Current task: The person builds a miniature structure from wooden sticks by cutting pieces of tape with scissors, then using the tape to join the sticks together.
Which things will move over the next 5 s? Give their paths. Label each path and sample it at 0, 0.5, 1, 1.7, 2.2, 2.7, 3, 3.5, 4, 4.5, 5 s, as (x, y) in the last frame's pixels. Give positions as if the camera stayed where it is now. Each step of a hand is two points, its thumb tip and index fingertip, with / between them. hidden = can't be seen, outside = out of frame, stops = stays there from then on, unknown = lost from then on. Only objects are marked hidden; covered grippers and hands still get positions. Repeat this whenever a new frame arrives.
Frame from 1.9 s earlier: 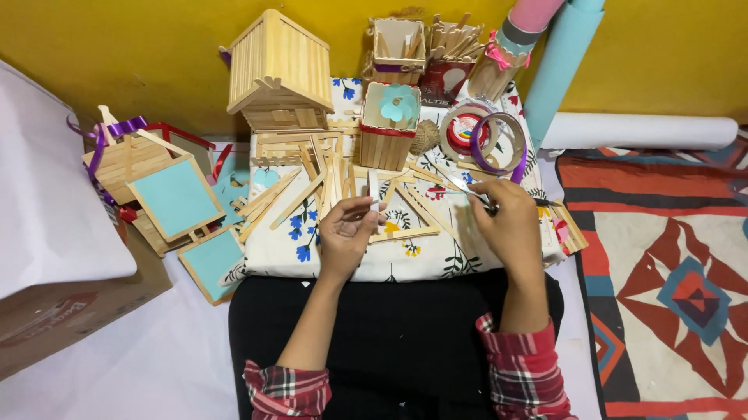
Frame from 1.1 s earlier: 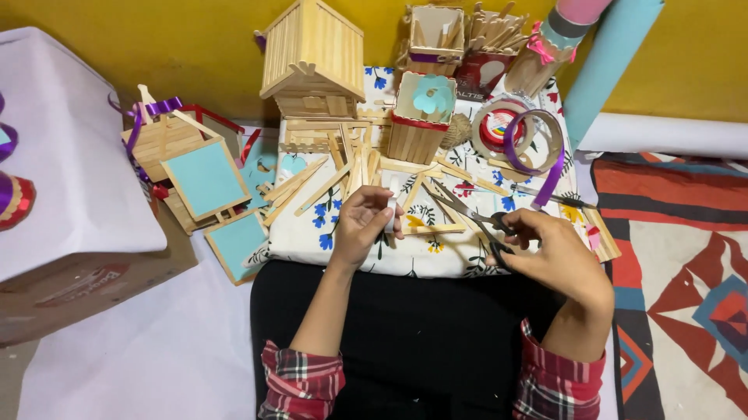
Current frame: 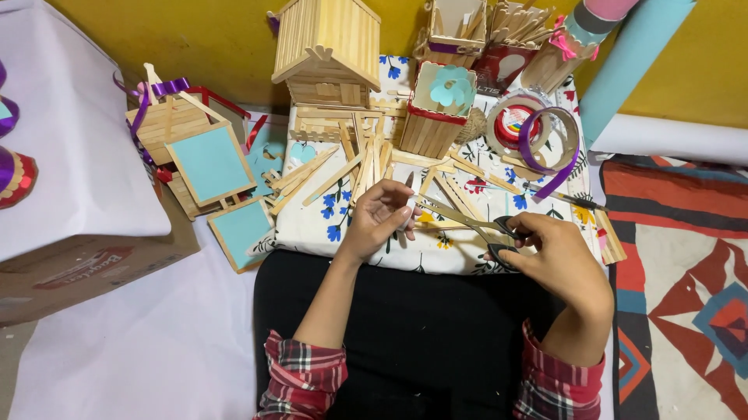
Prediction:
black-handled scissors: (470, 223) (467, 224) (472, 225) (512, 193) (477, 208) (518, 188) stops
thin white tape roll: (407, 203) (409, 203) (411, 202) (391, 186) stops
left hand: (410, 210)/(413, 192) (413, 211)/(416, 193) (416, 212)/(423, 193) (410, 205)/(416, 194) (422, 205)/(424, 202) (429, 204)/(440, 201) (429, 206)/(441, 201) (433, 207)/(446, 195) (434, 213)/(439, 213) (437, 205)/(440, 200) (433, 209)/(437, 203)
right hand: (504, 255)/(511, 231) (501, 255)/(506, 231) (505, 252)/(507, 233) (537, 215)/(541, 199) (507, 214)/(505, 196) (533, 209)/(536, 202) (458, 203)/(457, 196) (451, 201)/(446, 202) (491, 234)/(495, 194) (503, 217)/(512, 180) (496, 214)/(503, 185)

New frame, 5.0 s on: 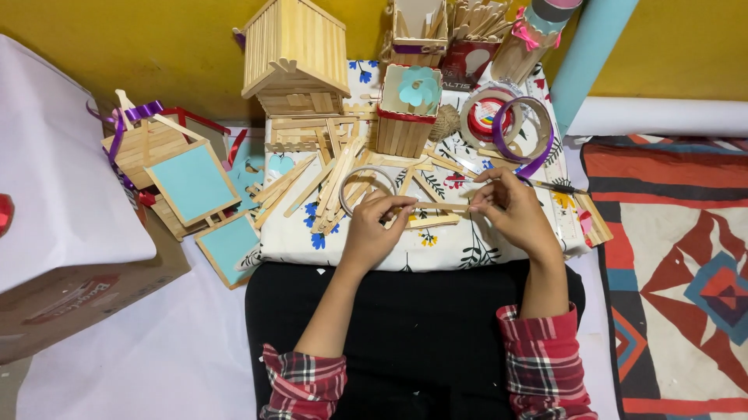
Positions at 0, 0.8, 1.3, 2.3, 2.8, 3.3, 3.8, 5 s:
black-handled scissors: (478, 177) (478, 177) (478, 177) (478, 177) (478, 177) (478, 177) (478, 177) (498, 185)
thin white tape roll: (368, 192) (368, 192) (368, 192) (367, 200) (363, 200) (391, 203) (396, 205) (386, 215)
wooden craft stick: (442, 207) (426, 202) (423, 205) hidden hidden hidden hidden (444, 201)
left hand: (410, 211)/(413, 204) (407, 210)/(413, 199) (405, 207)/(399, 168) (386, 224)/(384, 219) (382, 222)/(383, 215) (409, 229)/(403, 215) (407, 228)/(402, 212) (393, 224)/(388, 209)
right hand: (473, 209)/(476, 181) (417, 204)/(418, 204) (413, 208)/(419, 208) (426, 207)/(431, 185) (408, 211)/(409, 200) (405, 217)/(406, 209) (412, 214)/(417, 215) (519, 205)/(526, 196)

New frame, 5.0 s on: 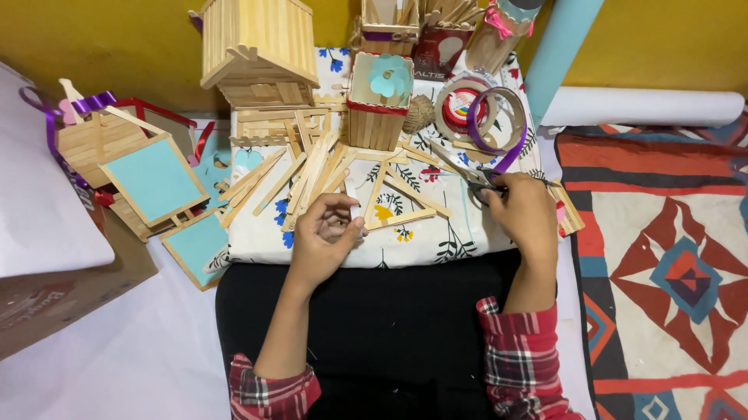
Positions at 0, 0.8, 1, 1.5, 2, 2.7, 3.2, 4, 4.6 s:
black-handled scissors: (467, 175) (415, 222) (415, 224) (441, 204) (453, 175) stops
thin white tape roll: (352, 210) (350, 217) (350, 218) (347, 214) (360, 215) (346, 201) (291, 180) stops
wooden craft stick: (418, 194) (418, 194) (418, 194) (418, 194) (418, 194) (413, 192) (410, 191) (384, 198) (378, 197)
left hand: (359, 219)/(354, 203) (364, 233)/(359, 212) (365, 236)/(362, 215) (360, 232)/(354, 206) (382, 233)/(381, 212) (368, 217)/(368, 190) (338, 198)/(336, 185) (359, 194)/(359, 190) (369, 203)/(371, 200)
right hand: (488, 195)/(495, 186) (446, 239)/(447, 210) (452, 239)/(447, 212) (474, 217)/(475, 196) (462, 192)/(465, 185) (393, 198)/(396, 199) (437, 216)/(434, 189) (405, 202)/(415, 159) (396, 198)/(399, 196)

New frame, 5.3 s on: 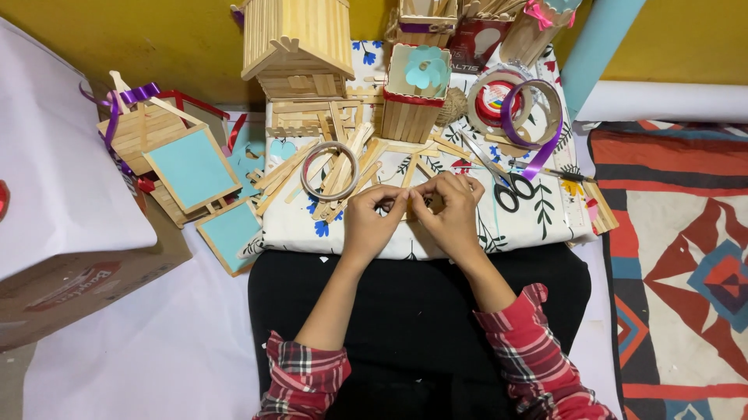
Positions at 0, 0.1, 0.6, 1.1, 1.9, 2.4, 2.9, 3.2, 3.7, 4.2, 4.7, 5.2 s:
wooden craft stick: (411, 191) (411, 192) (413, 194) (425, 186) (401, 184) (398, 180) stops
left hand: (406, 196)/(409, 195) (406, 196)/(408, 193) (407, 196)/(408, 197) (398, 190)/(395, 191) (421, 185)/(424, 181) (423, 185)/(423, 186) (420, 187)/(422, 187) (419, 187)/(421, 189) (421, 189)/(422, 194) (419, 189)/(421, 196) (415, 186)/(419, 196) (418, 189)/(424, 190)
right hand: (410, 192)/(416, 194) (410, 192)/(415, 192) (409, 194)/(418, 198) (453, 187)/(452, 177) (439, 184)/(440, 174) (434, 187)/(435, 176) (434, 187)/(434, 178) (432, 191)/(433, 180) stops

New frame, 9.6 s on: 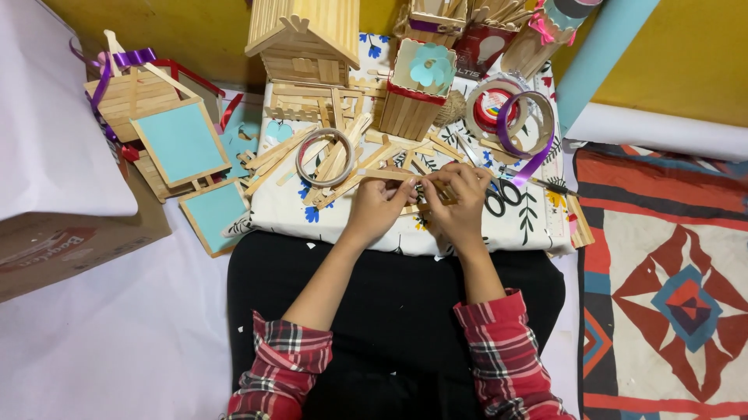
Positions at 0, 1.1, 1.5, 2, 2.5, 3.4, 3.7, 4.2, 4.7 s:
wooden craft stick: (389, 174) (404, 189) (401, 213) (406, 205) (403, 209) (414, 204) stops
left hand: (409, 182)/(412, 182) (405, 204)/(408, 211) (409, 203)/(412, 204) (414, 201)/(413, 206) (412, 199)/(412, 207) (424, 204)/(422, 203) (422, 203)/(421, 204) (420, 202)/(421, 201) (417, 199)/(420, 197)
right hand: (423, 177)/(427, 178) (449, 164)/(449, 148) (425, 180)/(426, 170) (432, 184)/(435, 164) (467, 176)/(462, 171) (428, 198)/(430, 185) (431, 197)/(429, 187) (430, 190)/(433, 188) (440, 181)/(440, 185)

